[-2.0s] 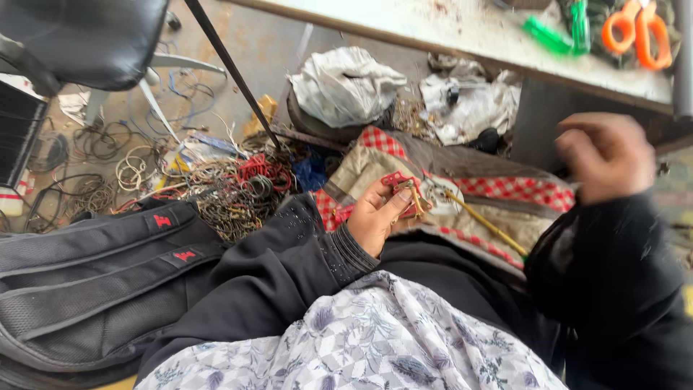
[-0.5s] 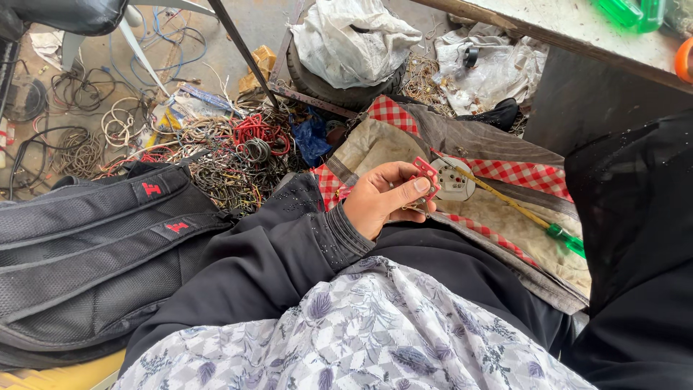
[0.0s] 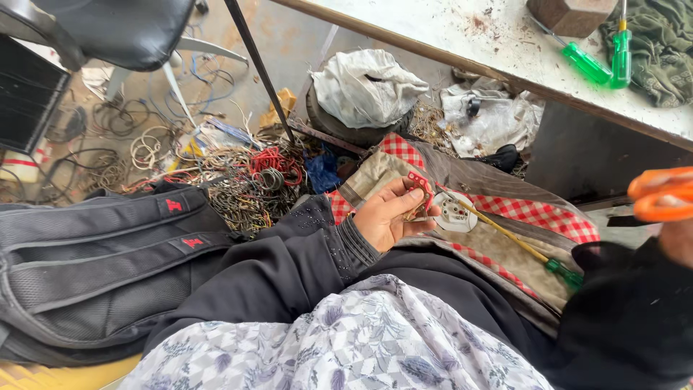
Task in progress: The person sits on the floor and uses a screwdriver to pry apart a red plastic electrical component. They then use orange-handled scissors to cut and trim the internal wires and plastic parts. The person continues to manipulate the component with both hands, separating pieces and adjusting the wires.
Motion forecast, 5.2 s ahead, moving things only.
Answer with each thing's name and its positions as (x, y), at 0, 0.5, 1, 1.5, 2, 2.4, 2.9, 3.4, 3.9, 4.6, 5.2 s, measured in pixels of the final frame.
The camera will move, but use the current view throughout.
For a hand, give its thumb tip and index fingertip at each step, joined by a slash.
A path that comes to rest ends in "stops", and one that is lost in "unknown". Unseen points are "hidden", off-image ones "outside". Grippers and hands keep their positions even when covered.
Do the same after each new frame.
red plastic electrical component with wires: (419, 190) (403, 189) (396, 179) (399, 172) (417, 186) (411, 198) (416, 206) (429, 198) (442, 226) (437, 223) (442, 238)
orange-handled scissors: (663, 195) (519, 185) (454, 206) (457, 204) (457, 210) (455, 211) (456, 213) (457, 217) (474, 233) (480, 228) (488, 240)
left hand: (414, 191)/(422, 192) (394, 166)/(402, 179) (374, 163)/(399, 165) (390, 177)/(402, 170) (408, 199)/(414, 178) (413, 202)/(420, 185) (414, 199)/(422, 187) (424, 210)/(431, 198) (440, 239)/(444, 231) (435, 232)/(444, 221) (440, 249)/(445, 238)
right hand: (669, 184)/(673, 173) (499, 221)/(503, 194) (456, 245)/(479, 208) (456, 246)/(481, 209) (439, 266)/(473, 215) (435, 261)/(461, 235) (427, 261)/(459, 226) (438, 244)/(461, 232) (440, 253)/(478, 213) (458, 240)/(494, 219) (458, 251)/(506, 195)

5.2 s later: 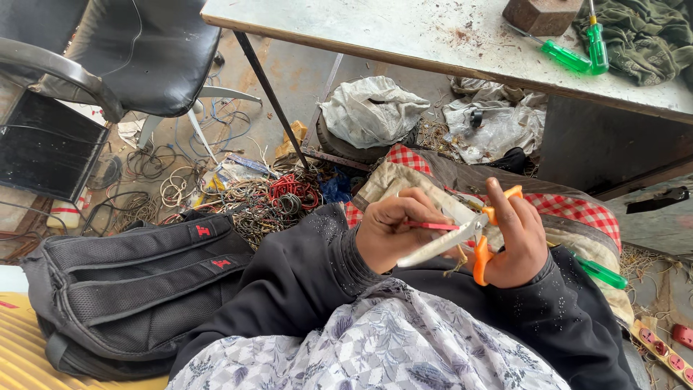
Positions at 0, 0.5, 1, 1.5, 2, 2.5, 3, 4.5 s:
red plastic electrical component with wires: (436, 226) (437, 206) (437, 198) (445, 215) (426, 187) (424, 189) (436, 214) (442, 209)
orange-handled scissors: (478, 223) (470, 217) (466, 213) (474, 221) (457, 216) (468, 204) (482, 214) (497, 207)
left hand: (436, 237)/(438, 225) (433, 218)/(437, 208) (429, 211)/(435, 200) (443, 227)/(440, 220) (417, 190)/(423, 188) (417, 195)/(424, 189) (426, 217)/(436, 220) (439, 213)/(442, 207)
right hand: (459, 243)/(493, 182) (449, 253)/(472, 186) (460, 240)/(471, 189) (448, 248)/(479, 185) (462, 253)/(452, 222) (469, 233)/(476, 192) (476, 230)/(487, 180) (455, 227)/(483, 202)

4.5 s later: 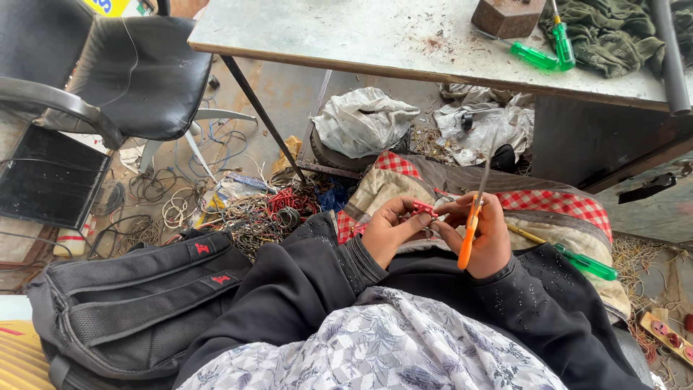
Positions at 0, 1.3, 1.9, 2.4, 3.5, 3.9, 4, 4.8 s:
red plastic electrical component with wires: (424, 211) (417, 217) (421, 216) (427, 217) (430, 222) (426, 224) (419, 220) (412, 218)
orange-handled scissors: (476, 206) (459, 217) (463, 218) (470, 215) (501, 194) (487, 198) (493, 193) (428, 206)
left hand: (422, 216)/(425, 209) (419, 216)/(419, 215) (425, 214)/(426, 212) (432, 216)/(433, 213) (431, 221)/(436, 213) (429, 220)/(431, 212) (424, 216)/(425, 209) (417, 228)/(411, 213)
right hand: (438, 227)/(462, 202) (435, 229)/(458, 206) (438, 231)/(462, 207) (447, 226)/(472, 205) (458, 217)/(476, 194) (451, 219)/(471, 198) (451, 219)/(475, 198) (420, 231)/(432, 197)

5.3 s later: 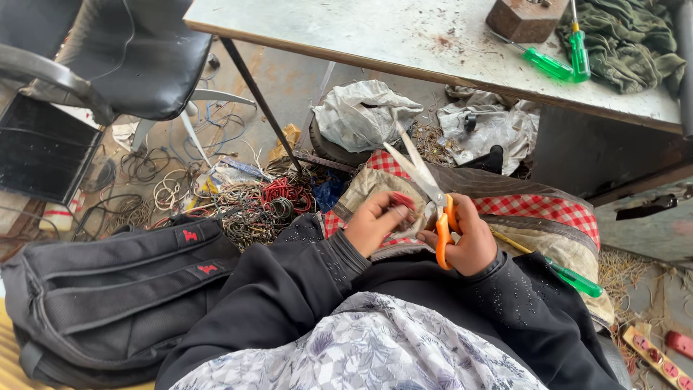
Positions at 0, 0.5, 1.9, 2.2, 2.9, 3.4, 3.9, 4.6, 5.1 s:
red plastic electrical component with wires: (402, 203) (374, 165) hidden hidden hidden hidden hidden (391, 182) (396, 190)
orange-handled scissors: (440, 200) (439, 193) (400, 251) (407, 230) (392, 261) (389, 260) (427, 209) (431, 201) (430, 211)
left hand: (400, 210)/(409, 203) (379, 175)/(382, 165) (378, 193)/(380, 185) (383, 204)/(389, 192) (384, 221)/(383, 201) (376, 205)/(380, 204) (382, 182)/(388, 172) (378, 185)/(387, 176) (393, 203)/(398, 193)
right hand: (421, 238)/(441, 200) (433, 236)/(446, 187) (419, 286)/(402, 245) (419, 275)/(407, 233) (422, 288)/(398, 253) (419, 288)/(397, 249) (430, 268)/(436, 199) (425, 255)/(446, 183) (421, 256)/(433, 190)

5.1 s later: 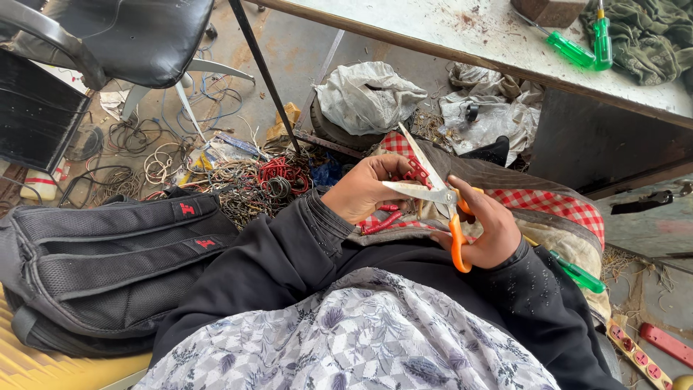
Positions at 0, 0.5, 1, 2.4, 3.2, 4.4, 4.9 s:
red plastic electrical component with wires: (416, 173) (411, 171) (411, 164) (415, 179) (438, 200) stops
orange-handled scissors: (448, 197) (459, 193) (453, 192) (477, 185) (480, 187) (470, 185) (472, 185)
left hand: (412, 186)/(418, 177) (410, 178)/(418, 171) (410, 175)/(418, 168) (404, 179)/(417, 178) (435, 210)/(440, 200) (435, 215)/(440, 197) (432, 208)/(436, 200)
right hand: (435, 242)/(454, 175) (456, 227)/(472, 172) (455, 231)/(466, 182) (488, 197)/(494, 170) (438, 214)/(463, 183) (449, 209)/(467, 181) (445, 212)/(466, 184)

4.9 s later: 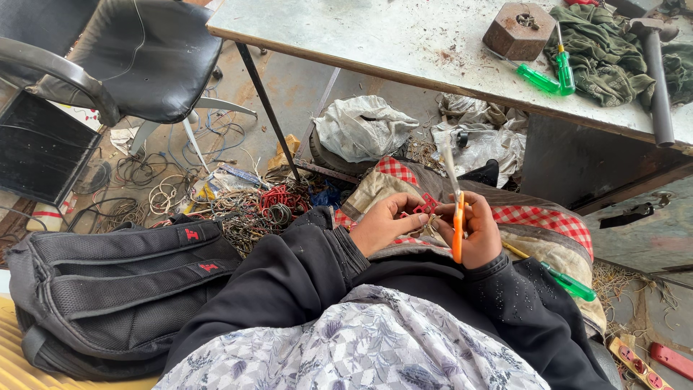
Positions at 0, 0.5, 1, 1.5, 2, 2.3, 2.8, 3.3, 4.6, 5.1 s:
red plastic electrical component with wires: (427, 208) (428, 204) (427, 197) (424, 214) (422, 213) (425, 214) (421, 220) (417, 204) (404, 180) (376, 152)
orange-handled scissors: (458, 196) (487, 188) (486, 187) (457, 196) (467, 196) (469, 203) (450, 212) (412, 227) (451, 198) (448, 193)
left hand: (423, 219)/(427, 213) (425, 215)/(434, 210) (417, 204)/(430, 200) (426, 217)/(429, 210) (422, 211)/(428, 208) (417, 200)/(424, 204) (417, 208)/(419, 195) (420, 216)/(427, 201) (411, 195)/(415, 175) (369, 154)/(377, 147)
right hand: (435, 222)/(452, 195) (447, 213)/(471, 186) (444, 214)/(465, 186) (429, 220)/(453, 194) (430, 219)/(458, 193) (431, 218)/(460, 194) (433, 226)/(456, 203) (436, 246)/(429, 211) (431, 235)/(450, 199) (433, 237)/(452, 183)

